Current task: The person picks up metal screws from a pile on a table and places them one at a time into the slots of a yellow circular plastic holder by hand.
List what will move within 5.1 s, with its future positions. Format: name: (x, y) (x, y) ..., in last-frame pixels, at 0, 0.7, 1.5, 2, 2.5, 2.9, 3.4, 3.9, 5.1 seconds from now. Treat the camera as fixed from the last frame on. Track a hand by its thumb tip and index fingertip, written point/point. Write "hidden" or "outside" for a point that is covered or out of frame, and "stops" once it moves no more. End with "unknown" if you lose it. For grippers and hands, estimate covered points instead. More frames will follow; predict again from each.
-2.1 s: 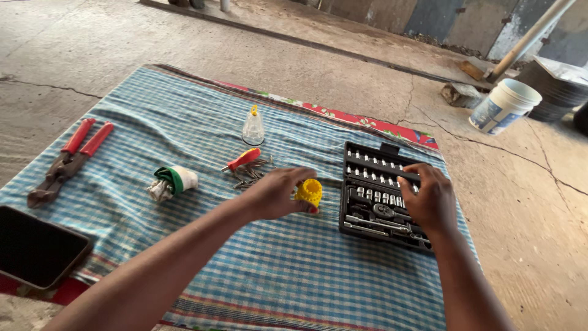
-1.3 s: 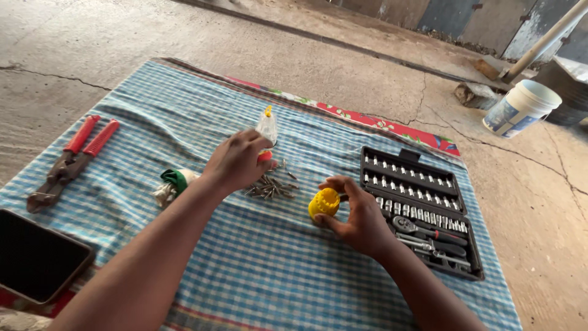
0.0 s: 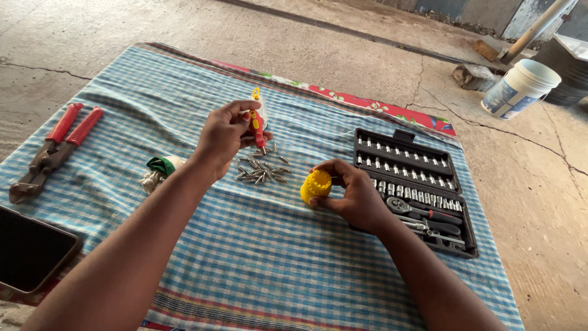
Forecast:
red and yellow screwdriver: (258, 130) (314, 155) (325, 170) (324, 170) (322, 172) (322, 169) (315, 154) (260, 121) (233, 136)
left hand: (247, 117)/(259, 105) (311, 152)/(317, 130) (316, 159)/(327, 144) (320, 168)/(330, 146) (313, 169)/(332, 162) (306, 156)/(320, 143) (309, 152)/(316, 131) (258, 111)/(258, 94) (237, 137)/(237, 128)
right hand: (311, 203)/(313, 173) (310, 201)/(312, 164) (311, 199)/(321, 156) stops

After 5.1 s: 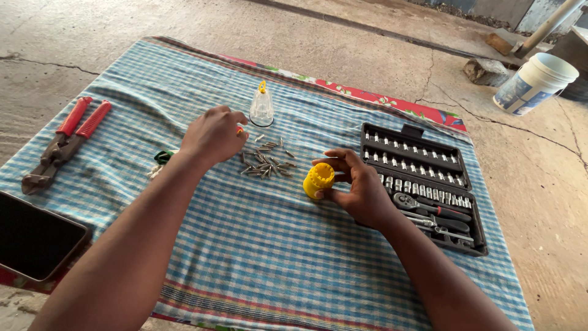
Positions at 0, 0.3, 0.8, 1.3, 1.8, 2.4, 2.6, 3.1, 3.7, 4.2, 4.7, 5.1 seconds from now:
red and yellow screwdriver: (240, 132) (238, 134) (235, 138) (231, 143) stops
left hand: (244, 134)/(243, 124) (260, 131)/(260, 130) (253, 130)/(264, 124) (313, 159)/(318, 155) (318, 162)/(323, 159) (316, 166)/(324, 161) (315, 163)/(322, 160) (312, 165)/(320, 163) (313, 163)/(328, 156) (301, 143)/(312, 139) (281, 128)/(290, 123) (270, 134)/(276, 130)

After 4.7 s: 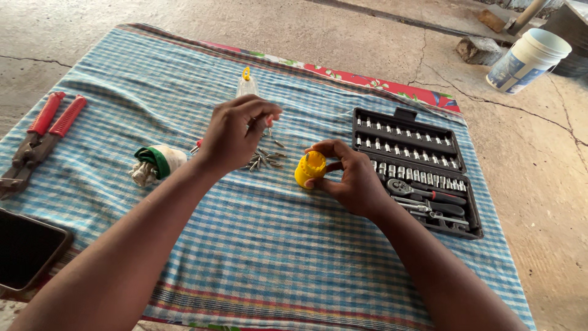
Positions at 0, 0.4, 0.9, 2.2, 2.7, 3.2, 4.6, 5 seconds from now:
left hand: (269, 115)/(279, 110) (259, 122)/(265, 117) (274, 135)/(276, 131) (265, 133)/(274, 132) (291, 141)/(297, 136) (304, 155)/(304, 149) (294, 153)/(303, 147) (280, 142)/(292, 138)

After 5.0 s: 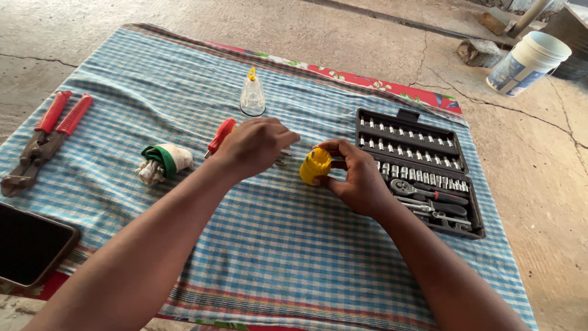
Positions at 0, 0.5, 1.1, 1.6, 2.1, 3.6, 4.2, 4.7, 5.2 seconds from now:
left hand: (283, 142)/(295, 139) (281, 143)/(286, 145) (293, 154)/(310, 152) (296, 154)/(309, 147) (303, 152)/(304, 147) (303, 158)/(307, 151) (286, 152)/(291, 150) (282, 149)/(294, 143) (297, 137)/(308, 124)

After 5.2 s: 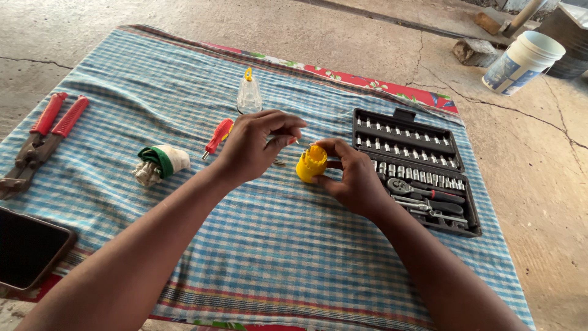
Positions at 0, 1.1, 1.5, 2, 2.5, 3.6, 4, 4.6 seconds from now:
small metal bit: (297, 142) (307, 146) (311, 148) (308, 150) (305, 152) hidden hidden hidden
left hand: (294, 138)/(305, 125) (304, 147)/(324, 143) (299, 143)/(314, 135) (307, 151)/(311, 147) (304, 151)/(308, 147) (271, 145)/(282, 142) (294, 147)/(296, 142) (302, 152)/(303, 147)

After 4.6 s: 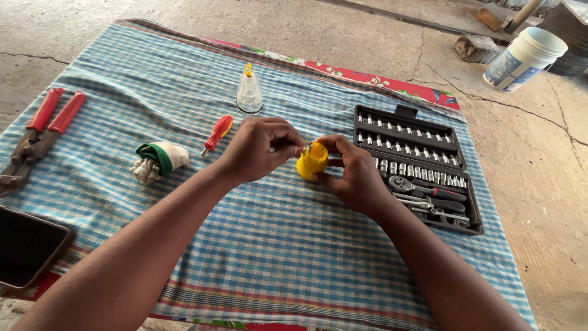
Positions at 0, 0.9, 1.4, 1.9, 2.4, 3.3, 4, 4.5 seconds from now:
left hand: (302, 150)/(304, 144) (300, 152)/(305, 145) (299, 150)/(303, 144) (278, 139)/(280, 134) (269, 146)/(279, 145) (287, 147)/(299, 140) (292, 155)/(306, 154) (297, 148)/(307, 141)

